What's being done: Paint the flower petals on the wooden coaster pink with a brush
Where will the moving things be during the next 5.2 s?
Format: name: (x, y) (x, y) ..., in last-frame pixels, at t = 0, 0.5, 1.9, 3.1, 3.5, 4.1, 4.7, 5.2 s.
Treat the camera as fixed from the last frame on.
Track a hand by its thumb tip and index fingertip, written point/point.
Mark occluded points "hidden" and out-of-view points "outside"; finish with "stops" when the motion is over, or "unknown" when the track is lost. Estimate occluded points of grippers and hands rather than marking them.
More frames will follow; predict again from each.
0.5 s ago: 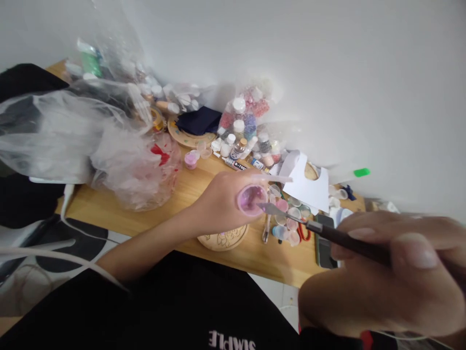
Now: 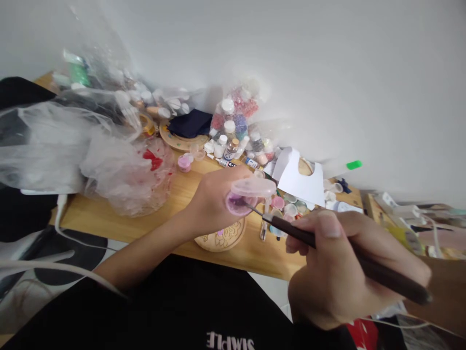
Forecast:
palette knife with dark handle: hidden hidden (264, 230) (252, 228) stops
small clear pot of purple-pink paint: (240, 201) (244, 203) (210, 182) (215, 189) stops
left hand: (260, 196)/(242, 201) (252, 197)/(251, 200) (224, 187)/(214, 183) (220, 192)/(226, 181) stops

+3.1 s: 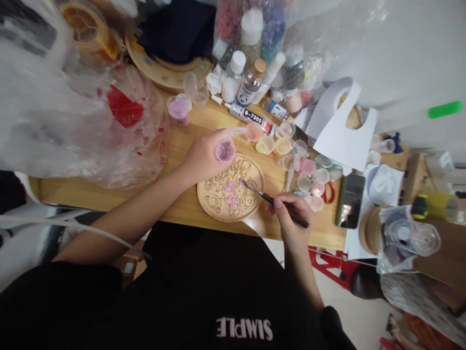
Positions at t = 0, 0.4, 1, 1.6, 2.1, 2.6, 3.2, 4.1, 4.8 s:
right hand: (275, 199)/(274, 202) (270, 202)/(271, 201) (272, 204)/(271, 204) (273, 202)/(273, 202) (275, 202)/(274, 203) (274, 204)/(275, 206) (280, 198)/(276, 207) (282, 197)/(278, 207) (284, 197)/(279, 206)

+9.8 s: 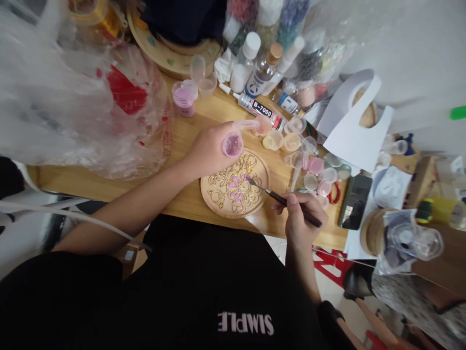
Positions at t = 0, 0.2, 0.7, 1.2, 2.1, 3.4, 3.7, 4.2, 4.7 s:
left hand: (237, 150)/(242, 139) (237, 150)/(242, 140) (240, 149)/(244, 137) (242, 150)/(244, 138) (238, 151)/(244, 136) (242, 148)/(245, 136) (238, 148)/(243, 134) (235, 149)/(244, 130) (235, 150)/(243, 134)

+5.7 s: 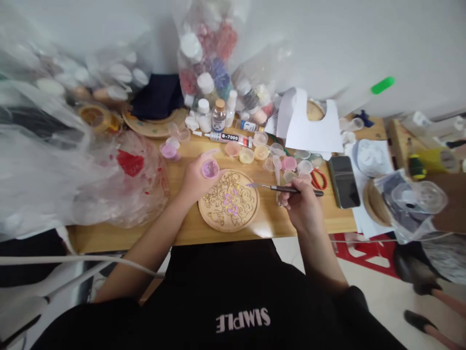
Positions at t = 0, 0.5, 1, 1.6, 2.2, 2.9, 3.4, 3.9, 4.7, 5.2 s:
palette knife with dark handle: (285, 189) (297, 185) (291, 178) (248, 176) (254, 176) (267, 178) (273, 178) (278, 179) (276, 177) (275, 177)
small clear pot of purple-pink paint: (210, 169) (202, 158) (207, 158) (210, 161) (210, 162) (208, 158) stops
small clear pot of pink pigment: (170, 151) (170, 151) (170, 151) (170, 151) (170, 151) (170, 151) (170, 151) (169, 153) (190, 159) (191, 158)
left hand: (221, 171)/(215, 165) (213, 163)/(204, 156) (212, 164)/(207, 152) (209, 165)/(212, 156) (210, 160)/(214, 156) (211, 163)/(207, 157) (199, 171)/(193, 169) (179, 158)/(168, 148) (188, 166)/(187, 153) (189, 163)/(189, 154)
right hand: (291, 176)/(291, 189) (316, 176)/(303, 186) (302, 165)/(292, 180) (240, 177)/(237, 173) (247, 178)/(244, 176) (258, 179)/(259, 176) (268, 177)/(269, 176) (273, 178)/(276, 176) (271, 176)/(273, 176) (271, 176)/(271, 176)

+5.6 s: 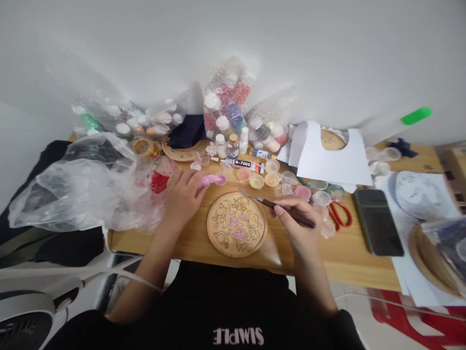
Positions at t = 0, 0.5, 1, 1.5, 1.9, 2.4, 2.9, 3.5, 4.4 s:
palette knife with dark handle: (278, 208) (278, 207) (277, 207) (277, 208) (273, 206) (273, 206) (275, 207) (273, 208) (288, 220)
small clear pot of pink pigment: (206, 181) (204, 179) (205, 179) (207, 179) (208, 179) (208, 179) (204, 179) (191, 176) (190, 171)
left hand: (205, 184)/(206, 175) (207, 183)/(205, 173) (204, 183)/(205, 175) (204, 182)/(206, 177) (204, 182)/(207, 177) (204, 183)/(208, 178) (206, 183)/(205, 174) (195, 179)/(192, 172) (219, 184)/(220, 172)
right hand: (273, 206)/(275, 206) (273, 207)/(275, 205) (272, 207)/(273, 206) (272, 207)/(274, 206) (269, 207)/(270, 205) (269, 207)/(271, 205) (271, 207)/(272, 205) (270, 207)/(271, 206) (283, 218)/(284, 219)

